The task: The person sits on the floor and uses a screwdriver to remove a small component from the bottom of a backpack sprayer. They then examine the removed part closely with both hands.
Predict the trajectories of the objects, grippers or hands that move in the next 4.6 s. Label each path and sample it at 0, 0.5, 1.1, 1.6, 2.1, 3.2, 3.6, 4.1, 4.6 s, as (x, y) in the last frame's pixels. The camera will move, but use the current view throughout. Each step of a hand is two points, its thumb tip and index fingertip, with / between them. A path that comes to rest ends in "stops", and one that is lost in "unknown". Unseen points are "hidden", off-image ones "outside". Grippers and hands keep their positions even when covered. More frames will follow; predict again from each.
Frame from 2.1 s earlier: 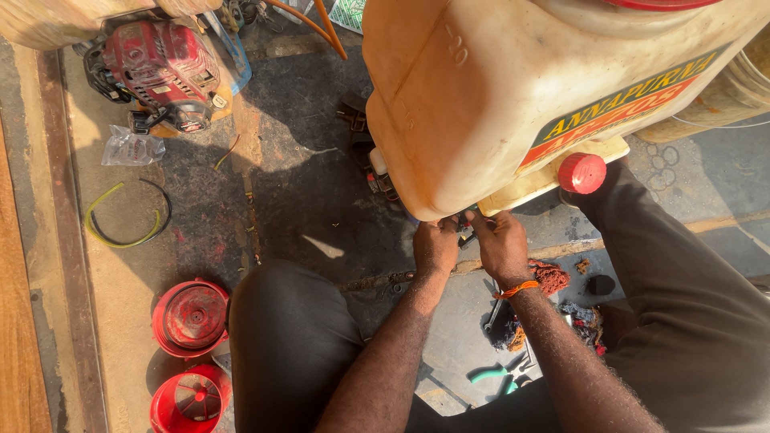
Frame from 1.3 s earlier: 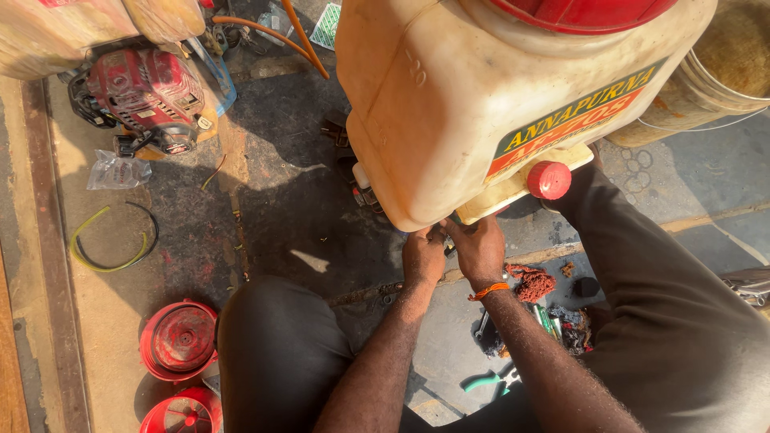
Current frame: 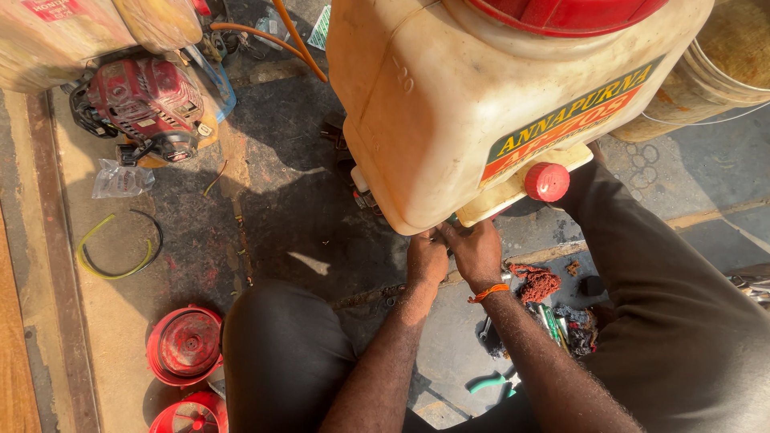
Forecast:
left hand: (449, 226)/(455, 222) (418, 226)/(419, 230) (449, 221)/(448, 218) (448, 220)/(449, 219) (449, 219)/(445, 211) (450, 217)/(451, 209) (446, 220)/(449, 211) (441, 218)/(444, 215) (411, 216)/(413, 216)

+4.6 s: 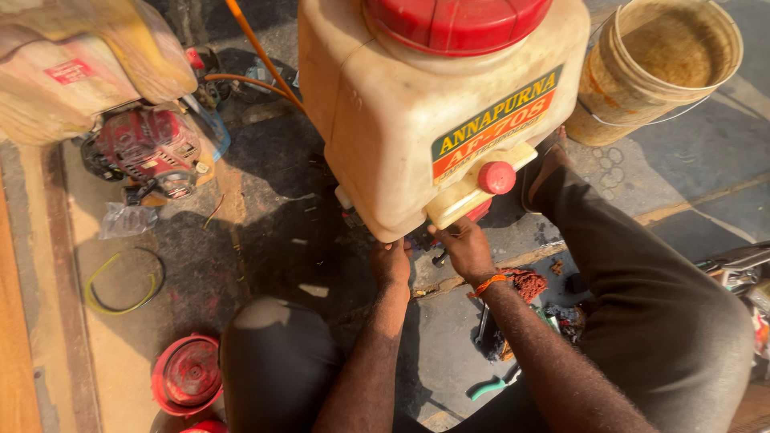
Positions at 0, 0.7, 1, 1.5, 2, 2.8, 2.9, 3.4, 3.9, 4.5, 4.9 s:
small green-handled screwdriver: hidden (453, 273) (444, 262) (441, 263) (443, 263) (445, 265) (445, 265) (445, 266) (442, 263) (448, 267) (451, 272)
left hand: (399, 232)/(401, 232) (354, 209)/(349, 193) (384, 214)/(342, 189) (382, 220)/(341, 195) (383, 225)/(340, 198) (383, 225)/(343, 199) (384, 224)/(343, 198) (384, 224)/(344, 198) (386, 224)/(343, 202) (445, 264)/(447, 273) (449, 261)/(449, 267)
right hand: (432, 229)/(434, 222) (459, 275)/(451, 281) (447, 260)/(437, 269) (447, 260)/(433, 271) (454, 259)/(435, 274) (453, 259)/(436, 273) (453, 259)/(436, 274) (452, 259)/(436, 273) (442, 260)/(443, 269) (457, 259)/(456, 261) (468, 259)/(452, 286)

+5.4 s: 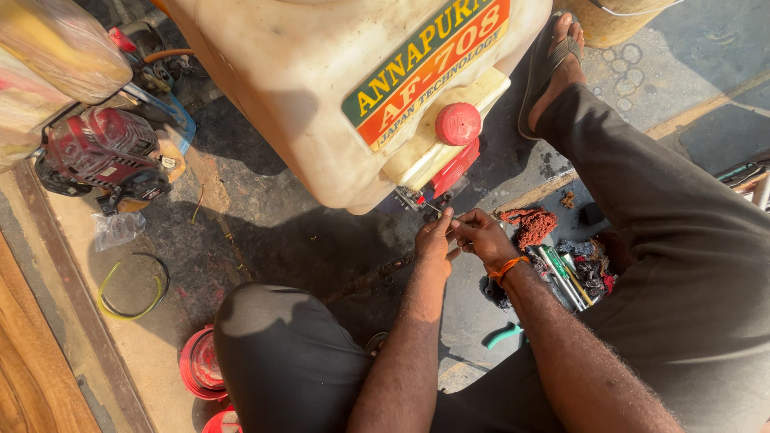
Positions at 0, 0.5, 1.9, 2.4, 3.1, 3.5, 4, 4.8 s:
small green-handled screwdriver: (448, 218) (447, 215) (448, 218) (453, 216) (448, 215) (474, 231) hidden hidden
left hand: (449, 208)/(452, 220) (444, 208)/(453, 208) (447, 208)/(451, 216) (444, 209)/(449, 213) (437, 209)/(450, 207) (417, 215)/(421, 226) (300, 213)/(295, 213) (288, 208)/(284, 207)
right hand: (452, 220)/(455, 225) (455, 212)/(450, 225) (451, 227)/(457, 225) (454, 220)/(458, 220) (448, 214)/(445, 229) (453, 258)/(465, 250) (424, 195)/(418, 206) (424, 204)/(422, 203)

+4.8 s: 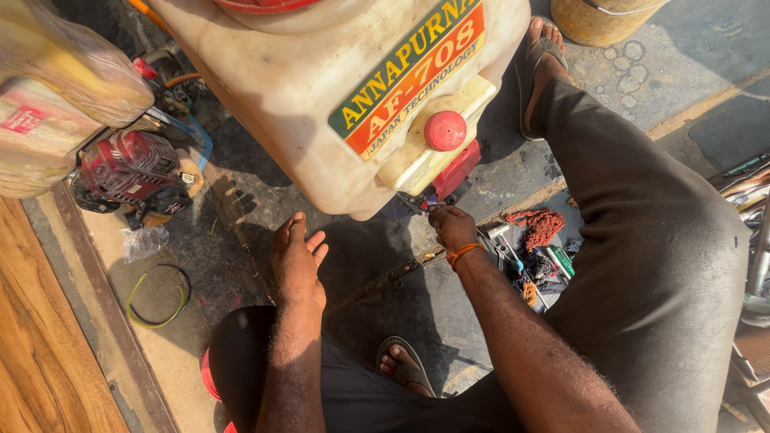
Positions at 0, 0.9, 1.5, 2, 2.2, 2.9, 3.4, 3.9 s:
small metal needle screw with spring: hidden hidden hidden hidden hidden (494, 187) (461, 219) (465, 226)
left hand: (297, 216)/(294, 215) (303, 212)/(305, 210) (302, 212)/(309, 210) (299, 213)/(308, 212) (305, 209)/(311, 209) (425, 226)/(425, 221) (424, 243)/(423, 221) (450, 237)/(443, 221)
right hand: (430, 208)/(429, 207) (431, 206)/(428, 213) (430, 204)/(426, 209) (429, 202)/(426, 211) (431, 206)/(429, 210) (506, 197)/(505, 194) (501, 229)/(492, 202) (500, 246)/(493, 218)

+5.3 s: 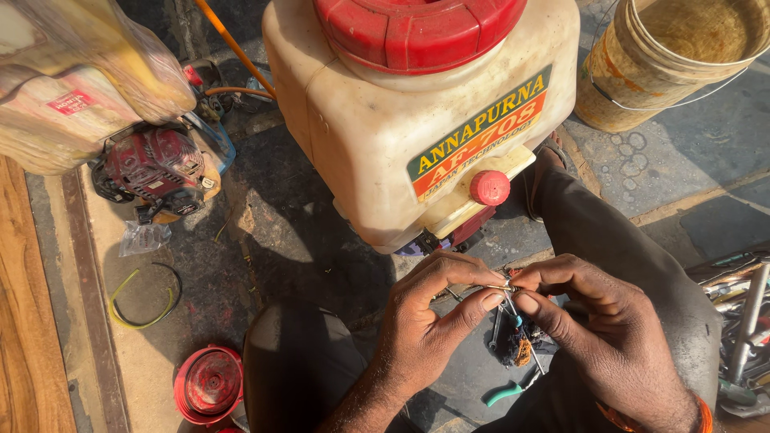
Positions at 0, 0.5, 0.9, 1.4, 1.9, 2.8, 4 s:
small metal needle screw with spring: (505, 289) (503, 293) (500, 298) (492, 292) (503, 287) (524, 293) (505, 302)
left hand: (497, 297)/(495, 280) (482, 296)/(486, 282) (478, 298)/(484, 285) (476, 288)/(479, 282) (473, 280)/(479, 269) (487, 290)/(495, 283) (491, 304)/(488, 292)
right hand: (531, 306)/(518, 287) (534, 302)/(507, 289) (528, 298)/(496, 296) (509, 311)/(497, 292) (523, 305)/(510, 291) (528, 312)/(523, 290) (524, 308)/(507, 299)

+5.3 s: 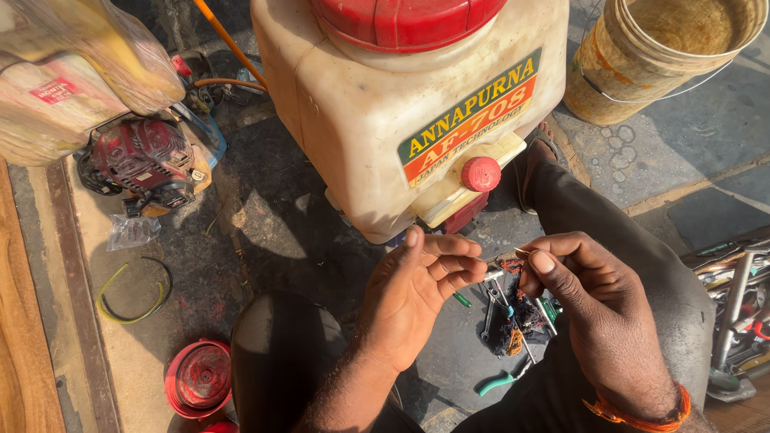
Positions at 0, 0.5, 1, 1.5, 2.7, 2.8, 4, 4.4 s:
small metal needle screw with spring: (525, 251) (508, 266) (502, 283) (497, 276) (509, 283) (504, 283) (499, 290) (491, 282)
left hand: (412, 231)/(451, 249) (440, 247)/(457, 253) (487, 284)/(486, 271) (477, 281)/(473, 268) (489, 292)/(489, 277) (490, 291)/(490, 276) (489, 295)/(491, 276) (483, 290)/(484, 271)
right hand: (545, 261)/(526, 257) (524, 281)/(513, 264) (499, 301)/(502, 275) (511, 299)/(507, 276) (516, 304)/(511, 282) (517, 301)/(510, 282) (520, 294)/(503, 291) (523, 294)/(508, 281)

